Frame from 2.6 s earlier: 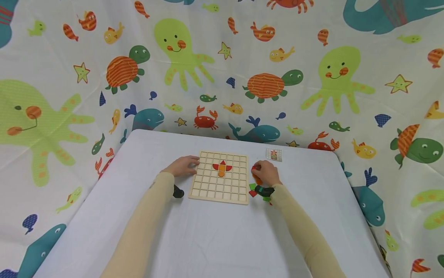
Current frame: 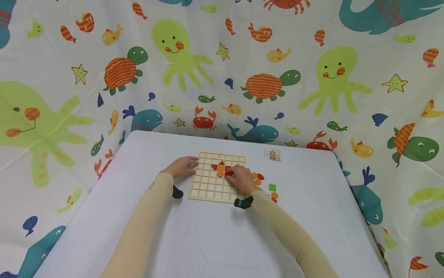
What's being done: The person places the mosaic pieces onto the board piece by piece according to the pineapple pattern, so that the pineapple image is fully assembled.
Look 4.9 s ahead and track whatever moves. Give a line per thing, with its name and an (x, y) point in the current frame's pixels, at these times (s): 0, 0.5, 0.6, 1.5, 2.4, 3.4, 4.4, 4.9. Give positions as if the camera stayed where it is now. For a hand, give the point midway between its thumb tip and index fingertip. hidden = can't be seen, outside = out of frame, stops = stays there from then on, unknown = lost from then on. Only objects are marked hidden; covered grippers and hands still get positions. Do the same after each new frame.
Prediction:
right hand: (222, 176) (221, 176) (221, 176) (222, 175) (258, 177) (260, 170) (257, 171) (256, 171)

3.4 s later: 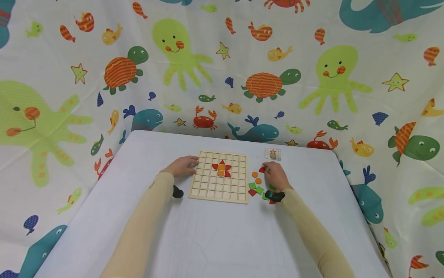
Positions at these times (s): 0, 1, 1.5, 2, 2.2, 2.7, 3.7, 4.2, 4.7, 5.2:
red petal-shaped mosaic piece: (262, 170) (262, 169) (262, 169) (259, 171) (258, 171) (230, 163) (213, 173) stops
right hand: (260, 169) (257, 170) (256, 171) (255, 172) (254, 172) (225, 169) (208, 174) (209, 173) (240, 165) (257, 176)

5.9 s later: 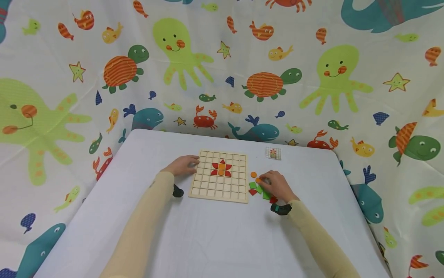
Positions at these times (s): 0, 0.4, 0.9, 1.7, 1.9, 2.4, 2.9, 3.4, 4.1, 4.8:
green square mosaic piece: (259, 189) (260, 189) (260, 188) (244, 176) (235, 176) (223, 178) (221, 178) stops
right hand: (255, 182) (256, 191) (256, 191) (239, 177) (229, 179) (217, 180) (215, 180) (217, 180) (254, 178) (254, 182)

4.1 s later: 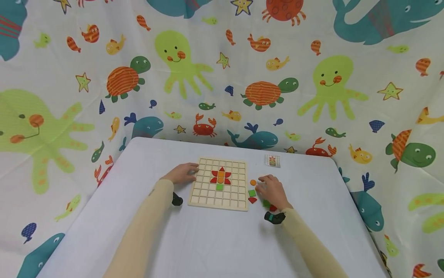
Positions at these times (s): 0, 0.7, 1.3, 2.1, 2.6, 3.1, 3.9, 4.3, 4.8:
orange round mosaic piece: (257, 188) (258, 188) (257, 185) (221, 183) (213, 186) stops
right hand: (253, 184) (253, 189) (253, 187) (215, 186) (207, 186) (207, 186) (249, 176) (254, 181) (250, 183)

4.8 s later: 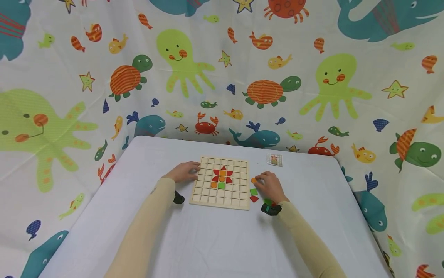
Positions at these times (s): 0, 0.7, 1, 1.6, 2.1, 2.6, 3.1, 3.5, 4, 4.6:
orange round mosaic piece: (254, 180) (254, 181) (254, 181) (254, 176) (245, 179) (231, 187) stops
right hand: (251, 182) (250, 182) (250, 181) (249, 176) (239, 181) (226, 188) (224, 188) (224, 187) (225, 187) (253, 187)

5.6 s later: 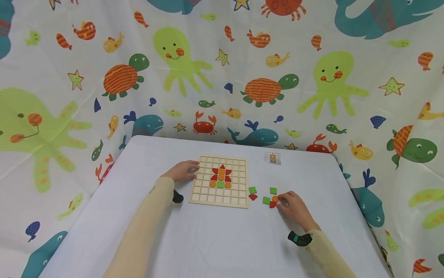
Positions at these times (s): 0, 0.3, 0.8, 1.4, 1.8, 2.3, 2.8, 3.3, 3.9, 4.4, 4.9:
orange round mosaic piece: (275, 199) (275, 200) (274, 202) (274, 201) (276, 198) (258, 188) (226, 190) (220, 191) stops
right hand: (275, 203) (274, 203) (271, 204) (270, 204) (273, 199) (253, 190) (220, 192) (214, 193) (215, 193) (238, 188) (268, 187)

